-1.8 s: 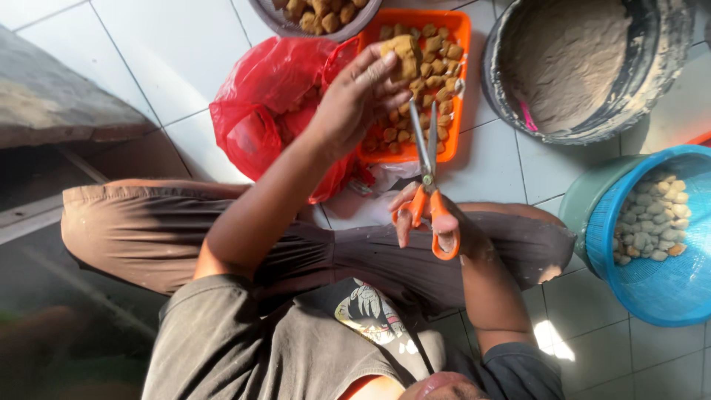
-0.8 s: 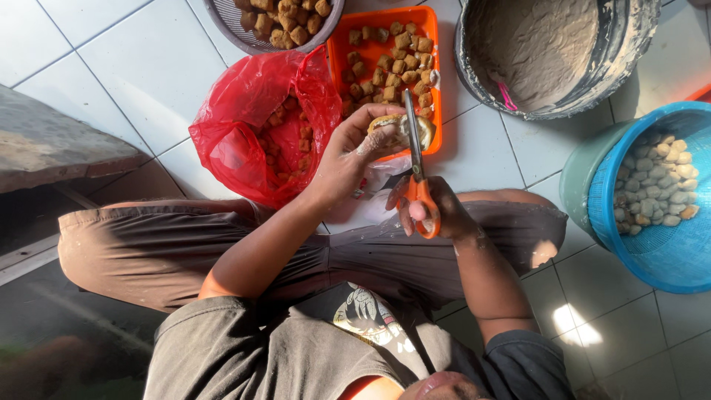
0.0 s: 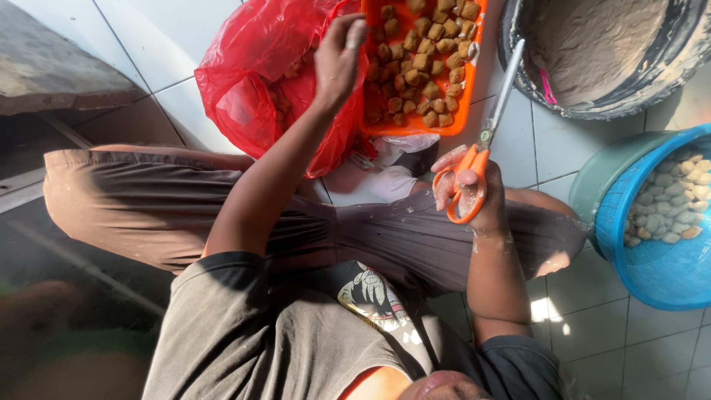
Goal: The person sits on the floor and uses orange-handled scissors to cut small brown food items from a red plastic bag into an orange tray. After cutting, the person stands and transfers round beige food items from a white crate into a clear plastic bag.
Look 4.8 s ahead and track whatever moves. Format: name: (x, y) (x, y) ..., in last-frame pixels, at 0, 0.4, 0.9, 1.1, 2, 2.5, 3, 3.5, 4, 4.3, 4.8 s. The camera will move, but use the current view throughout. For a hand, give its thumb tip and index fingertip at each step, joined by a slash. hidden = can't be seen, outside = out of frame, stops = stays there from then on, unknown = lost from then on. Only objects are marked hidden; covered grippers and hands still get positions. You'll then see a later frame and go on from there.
orange-handled scissors: (483, 142) (492, 132) (482, 127) (479, 126) (404, 151) (471, 188) (330, 125) (342, 120) hidden hidden hidden
red plastic bag of brown pieces: (278, 83) (286, 96) (291, 99) (291, 96) (289, 92) (303, 83) (293, 76) (285, 93) stops
left hand: (360, 21)/(358, 15) (323, 114)/(301, 93) (333, 104)/(317, 92) (326, 108)/(313, 99) (300, 79)/(295, 50) (314, 96)/(308, 83) (269, 50)/(267, 32) (269, 96)/(285, 68) (402, 103)/(416, 98) (519, 196)/(523, 183) outside
right hand: (467, 174)/(448, 165) (473, 161)/(458, 156) (464, 152)/(453, 150) (461, 153)/(448, 150) (408, 171)/(407, 160) (445, 201)/(448, 175) (329, 140)/(339, 129) (315, 93)/(331, 86) (588, 55)/(573, 57) (535, 352)/(518, 345) outside

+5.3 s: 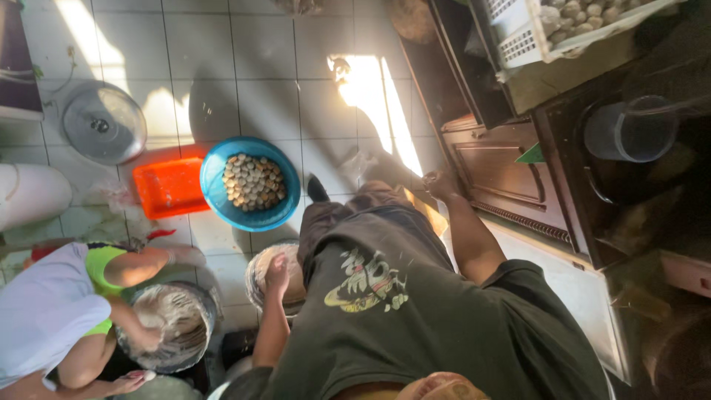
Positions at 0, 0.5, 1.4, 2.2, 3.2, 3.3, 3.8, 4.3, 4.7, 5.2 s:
left hand: (291, 243)/(289, 236) (299, 110)/(298, 104) outside outside outside outside outside outside outside outside
right hand: (415, 172)/(413, 174) (452, 164)/(448, 167) outside unknown

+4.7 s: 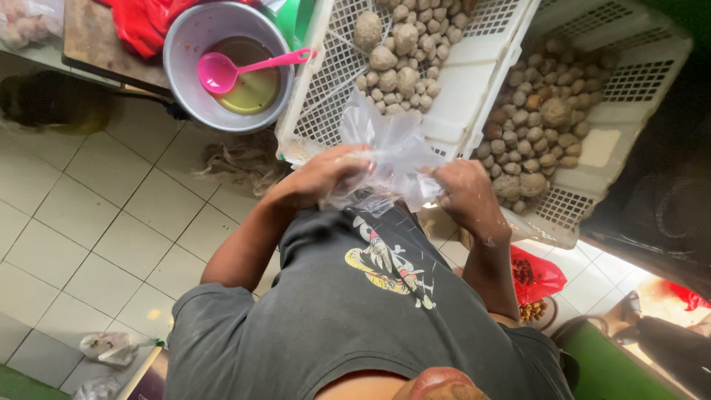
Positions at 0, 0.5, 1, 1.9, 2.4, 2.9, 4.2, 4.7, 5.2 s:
clear plastic bag: (387, 156) (374, 150) (357, 121) (396, 134) (382, 88) (364, 58) (372, 119) stops
left hand: (361, 164)/(367, 170) (334, 139)/(354, 107) (348, 162)/(353, 130) (365, 131)/(386, 104) (409, 113)/(414, 86) (386, 23)/outside (324, 143)/(334, 118) (326, 131)/(340, 107) (315, 121)/(329, 98)
right hand: (434, 188)/(431, 177) (440, 176)/(415, 137) (379, 68)/(354, 26) (382, 143)/(380, 132) (404, 144)/(405, 135) (428, 86)/(418, 59) (415, 29)/(410, 10) (442, 5)/outside (398, 113)/(391, 111)

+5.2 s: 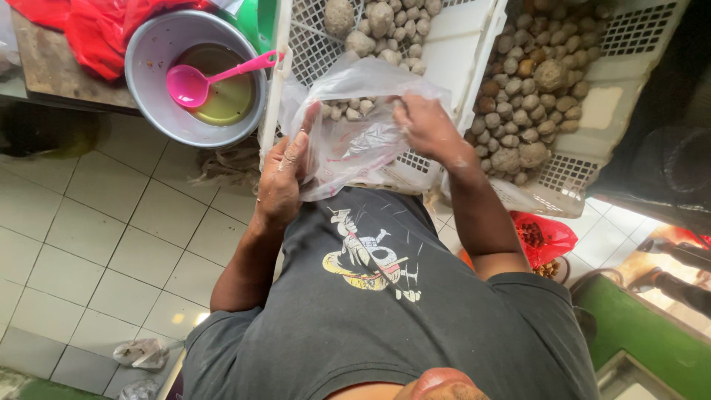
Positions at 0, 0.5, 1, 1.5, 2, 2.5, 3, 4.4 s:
clear plastic bag: (361, 124) (330, 107) (373, 89) (353, 97) (352, 110) (357, 117) (358, 113) (361, 105)
left hand: (304, 139)/(316, 111) (280, 158)/(288, 130) (362, 93)/(373, 86) (315, 107)/(325, 74) (319, 117)/(332, 88) (309, 119)/(325, 99) (317, 128)/(330, 102) (319, 128)/(330, 103)
right hand: (391, 111)/(383, 108) (408, 37)/(407, 26) (354, 21)/(369, 12) outside (361, 88)/(352, 77) (409, 96)/(397, 85) (335, 88)/(336, 80) (349, 82)/(341, 91)

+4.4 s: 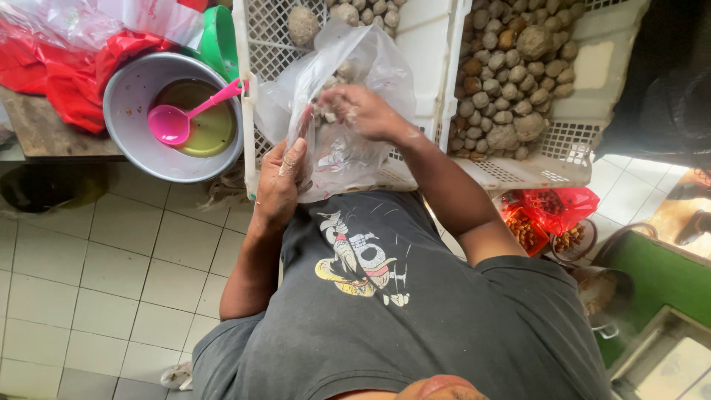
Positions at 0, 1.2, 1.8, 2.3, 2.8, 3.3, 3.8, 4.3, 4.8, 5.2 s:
clear plastic bag: (339, 111) (327, 123) (315, 126) (326, 125) (313, 121) (315, 122) (317, 125) (316, 124) (321, 128) (324, 127)
left hand: (301, 142)/(309, 114) (287, 157)/(297, 128) (273, 155)/(281, 125) (289, 156)/(299, 127) (271, 156)/(279, 126) (289, 159)/(298, 129) (274, 160)/(283, 129) (280, 160)/(289, 130) (291, 161)/(300, 133) (279, 167)/(289, 139)
right hand: (325, 89)/(320, 99) (372, 88)/(377, 68) (391, 56)/(388, 48) (363, 81)/(363, 73) (376, 86)/(375, 75) (349, 121)/(342, 123) (370, 54)/(370, 51) (365, 65)/(369, 50) (323, 129)/(320, 117) (350, 47)/(357, 23)

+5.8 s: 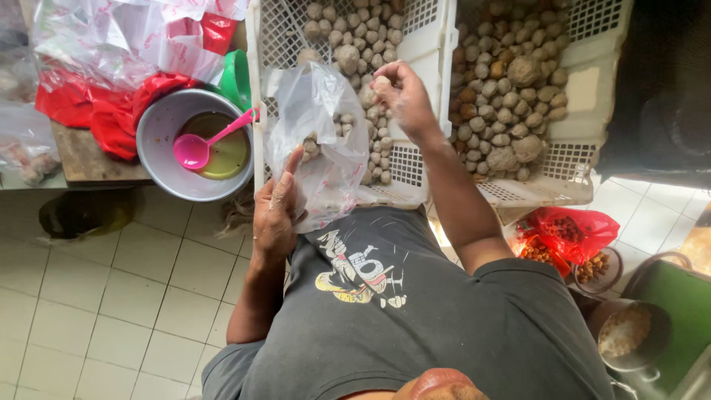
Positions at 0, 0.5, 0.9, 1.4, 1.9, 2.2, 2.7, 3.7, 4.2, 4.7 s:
clear plastic bag: (319, 144) (308, 143) (313, 142) (309, 138) (312, 141) (322, 137) (310, 139) (312, 135) (312, 135) (303, 135)
left hand: (289, 177)/(298, 152) (279, 182)/(288, 157) (289, 182)/(295, 156) (279, 175)/(288, 149) (287, 181)/(294, 155) (304, 179)/(315, 155) (293, 186)/(302, 161) (290, 186)/(299, 162) (296, 180)/(307, 157) (287, 183)/(297, 160)
right hand: (367, 81)/(368, 74) (365, 51)/(367, 43) (361, 44)/(364, 32) (359, 40)/(358, 52) (362, 79)/(364, 62) (353, 141)/(339, 137) (351, 71)/(349, 42) (364, 51)/(365, 44) (380, 49)/(374, 53) (356, 112)/(345, 116)

